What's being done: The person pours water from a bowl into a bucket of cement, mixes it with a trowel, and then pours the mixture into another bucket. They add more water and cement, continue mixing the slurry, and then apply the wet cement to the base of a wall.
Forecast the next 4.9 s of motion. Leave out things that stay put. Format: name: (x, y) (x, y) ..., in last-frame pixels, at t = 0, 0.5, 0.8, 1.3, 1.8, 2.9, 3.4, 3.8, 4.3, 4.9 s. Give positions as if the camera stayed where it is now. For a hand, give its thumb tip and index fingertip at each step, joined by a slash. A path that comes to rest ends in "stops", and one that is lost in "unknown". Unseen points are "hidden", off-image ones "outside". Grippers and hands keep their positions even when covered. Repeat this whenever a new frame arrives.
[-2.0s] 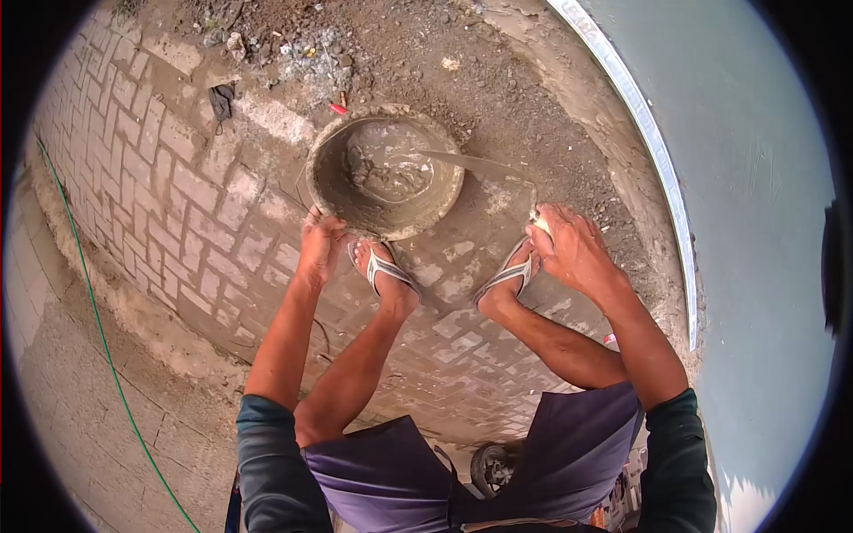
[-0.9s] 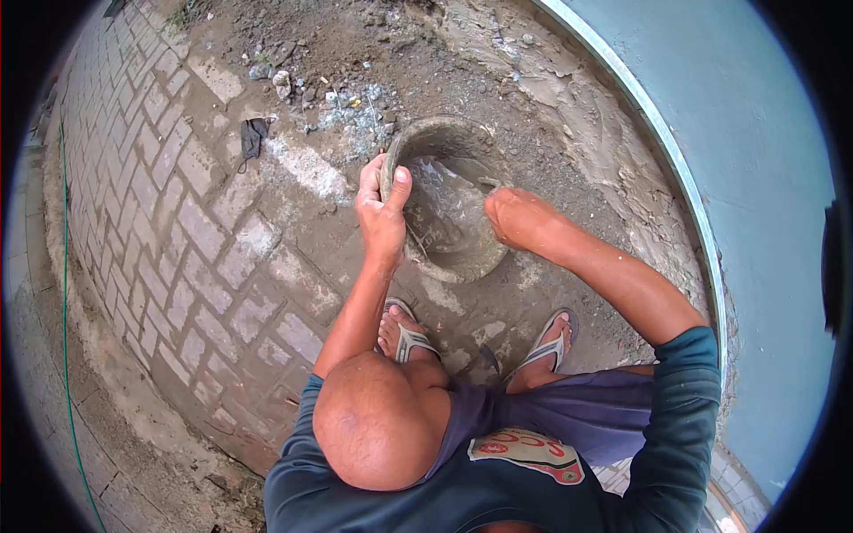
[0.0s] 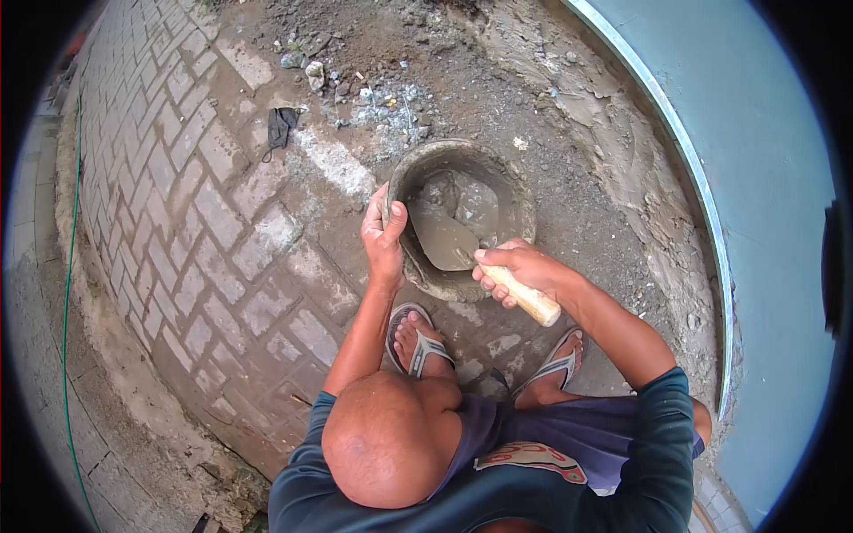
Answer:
cement-crusted bucket: (461, 219) (470, 214) (474, 216) (473, 221) (412, 221) (394, 235) (395, 235) (407, 222) (423, 225) (415, 236)
wooden-handled trowel: (467, 255) (492, 220) (507, 188) (479, 264) (444, 190) (424, 248) (465, 79) (505, 164) (455, 204) (438, 259)
left hand: (399, 197)/(393, 178) (425, 173)/(417, 166) (429, 177)/(424, 171) (424, 191)/(415, 175) (355, 202)/(353, 187) (320, 231)/(330, 223) (316, 231)/(326, 225) (336, 195)/(340, 185) (367, 191)/(360, 177) (358, 216)/(356, 197)
right hand: (481, 251)/(482, 272) (516, 259)/(524, 257) (528, 229)/(545, 227) (495, 265)/(516, 278) (467, 218)/(483, 217) (446, 252)/(471, 273) (506, 74)/(495, 101) (550, 201)/(569, 203) (481, 216)/(484, 211) (466, 262)/(491, 279)

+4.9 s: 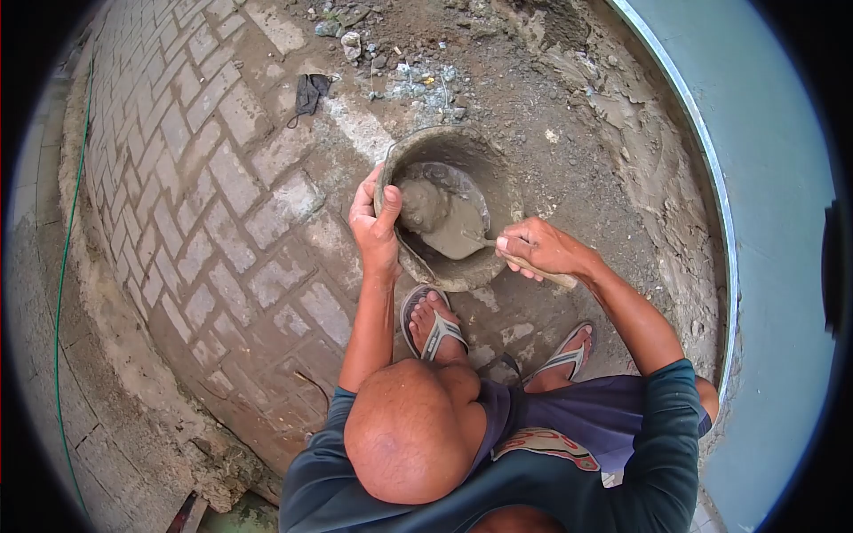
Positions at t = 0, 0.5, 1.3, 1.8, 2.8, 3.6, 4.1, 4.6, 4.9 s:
cement-crusted bucket: (449, 208) (438, 208) (437, 204) (462, 196) (439, 208) (471, 196) (461, 209) (450, 206) (450, 203)
wooden-handled trowel: (467, 235) (470, 214) (588, 115) (483, 195) (474, 228) (529, 157) (487, 234) (498, 224) (614, 151)
left hand: (395, 180)/(389, 164) (361, 183)/(366, 193) (351, 189)/(363, 193) (419, 146)/(404, 138) (360, 192)/(368, 199) (427, 156)/(411, 144) (417, 182)/(402, 161) (375, 185)/(379, 189) (373, 177)/(378, 186)
right hand: (495, 240)/(517, 260) (503, 229)/(521, 250) (626, 141)/(611, 162) (524, 220)/(526, 213) (510, 232)/(527, 249) (568, 194)/(577, 192) (529, 234)/(542, 234) (538, 227)/(542, 246) (644, 164)/(628, 180)

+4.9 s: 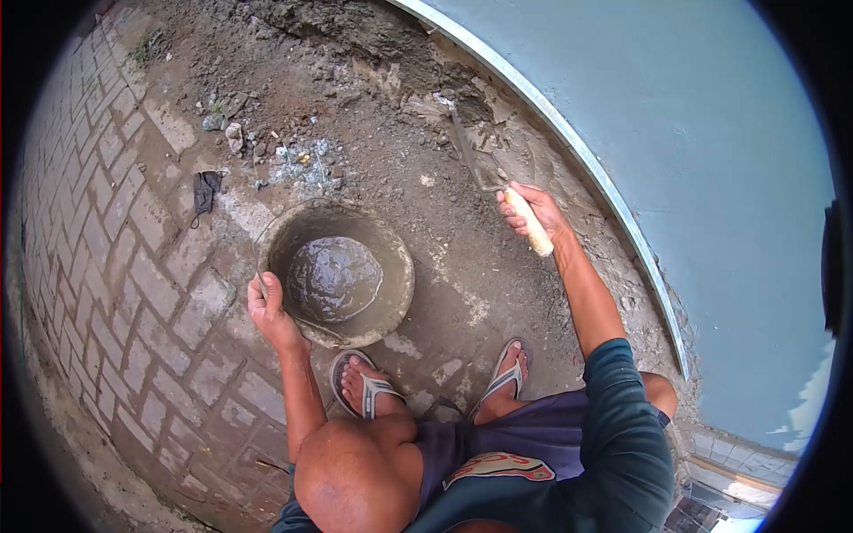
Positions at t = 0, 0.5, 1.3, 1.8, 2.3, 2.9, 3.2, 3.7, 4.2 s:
wooden-handled trowel: (480, 179) (393, 224) (362, 274) (477, 146) (422, 185) (434, 168) (441, 157) (386, 134) (403, 132)
left hand: (264, 268)/(272, 273) (298, 245)/(297, 241) (261, 268)/(269, 279) (257, 266)/(269, 280) (266, 259)/(273, 277) (261, 259)/(269, 275) (262, 256)/(270, 263) (261, 257)/(268, 261) (262, 258)/(266, 253)
right hand: (512, 180)/(500, 200) (435, 253)/(441, 245) (397, 270)/(414, 282) (517, 150)/(499, 171) (441, 186)/(437, 202) (442, 177)/(439, 192) (452, 170)/(447, 183) (395, 137)/(394, 154) (414, 145)/(411, 157)

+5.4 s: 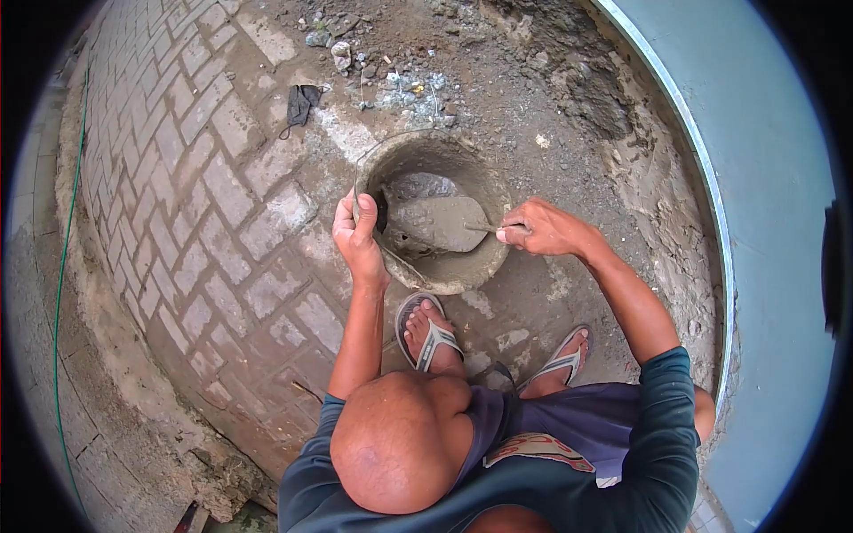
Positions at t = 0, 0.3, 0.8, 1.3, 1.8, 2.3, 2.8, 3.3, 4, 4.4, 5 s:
cement-crusted bucket: (432, 213) (428, 213) (428, 213) (460, 202) (452, 209) (427, 216) stops
wooden-handled trowel: (467, 225) (460, 210) (588, 69) (495, 158) (476, 237) (462, 197) (567, 76) (539, 132) (556, 120) (467, 52) (521, 105)
left hand: (363, 189)/(370, 197) (348, 197)/(354, 213) (346, 198)/(354, 214) (416, 167)/(400, 156) (409, 175)/(395, 163) (345, 202)/(350, 221) (338, 208)/(349, 210) (341, 207)/(348, 213) (339, 203)/(349, 212) stops
right hand: (499, 233)/(520, 239) (501, 215)/(520, 229) (623, 89)/(605, 104) (526, 189)/(530, 182) (506, 231)/(525, 229) (506, 196)/(520, 213) (599, 85)/(583, 102) (560, 133)/(556, 151) (570, 138)/(568, 155) (503, 47)/(494, 69) (544, 113)/(527, 124)

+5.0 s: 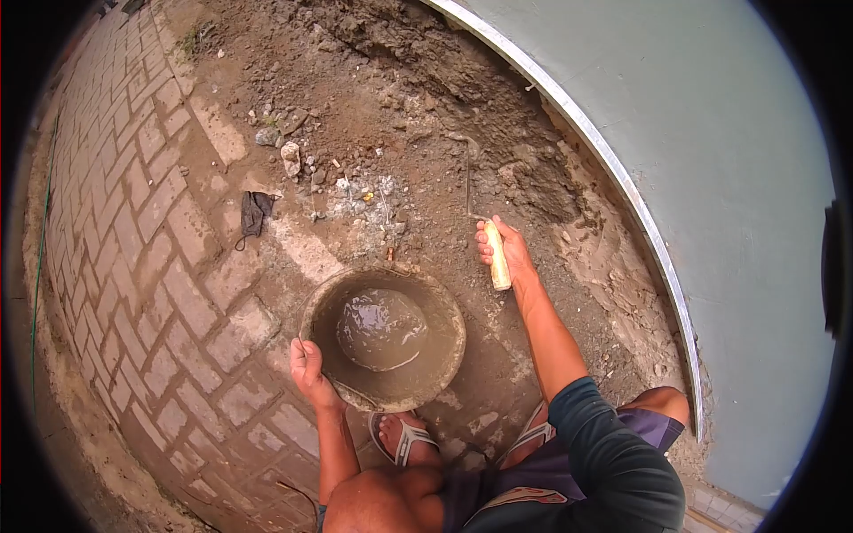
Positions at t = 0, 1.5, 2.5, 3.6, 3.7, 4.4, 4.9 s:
cement-crusted bucket: (384, 337) (393, 338) (448, 351) (413, 342) (419, 342) (412, 343) (407, 341)
wooden-handled trowel: (471, 204) (451, 218) (460, 355) (572, 259) (542, 272) (501, 236) (500, 229)
left hand: (305, 337)/(315, 335) (318, 328)/(320, 316) (406, 338)/(385, 312) (345, 324)/(341, 320) (353, 321)/(351, 320) (342, 328)/(341, 339) (332, 326)/(336, 334)
right hand: (493, 210)/(477, 223) (491, 241)/(487, 250) (499, 344)/(517, 342) (598, 286)/(591, 297) (574, 297)/(575, 307) (510, 240)/(506, 255) (511, 235)/(506, 250)

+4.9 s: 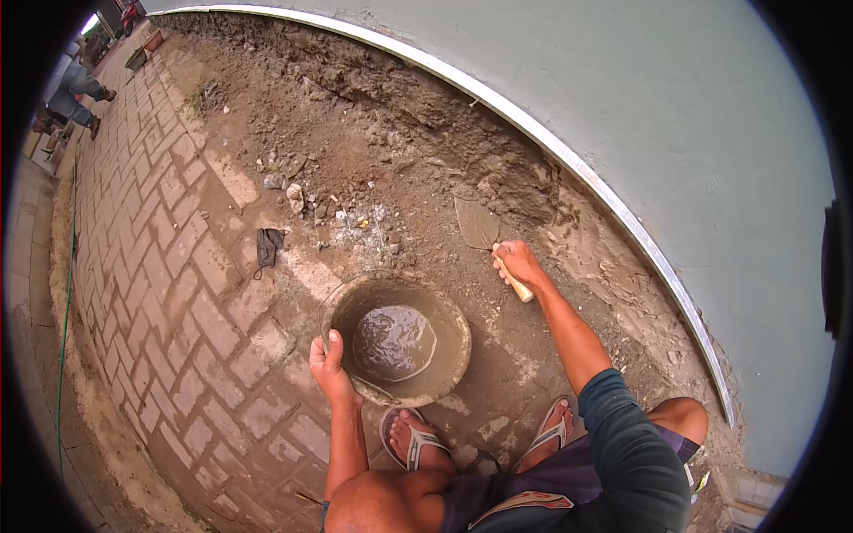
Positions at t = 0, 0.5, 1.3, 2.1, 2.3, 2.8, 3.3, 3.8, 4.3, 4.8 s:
wooden-handled trowel: (484, 237) (463, 248) (431, 203) (493, 208) (460, 229) (476, 240) (427, 322) (420, 337) (409, 115) (429, 206)
left hand: (330, 328)/(335, 336) (329, 324)/(333, 337) (326, 330)/(330, 335) (325, 327)/(329, 335) (330, 325)/(333, 329) (337, 325)/(338, 318) (376, 314)/(362, 300) (331, 327)/(337, 323) (323, 336)/(329, 333) (325, 332)/(330, 327)
right hand: (494, 241)/(493, 256) (492, 252)/(488, 268) (451, 202)/(439, 215) (505, 227)/(507, 243) (490, 241)/(491, 256) (512, 250)/(507, 260) (457, 326)/(457, 321) (454, 337)/(472, 340) (441, 120)/(434, 139) (450, 214)/(453, 227)

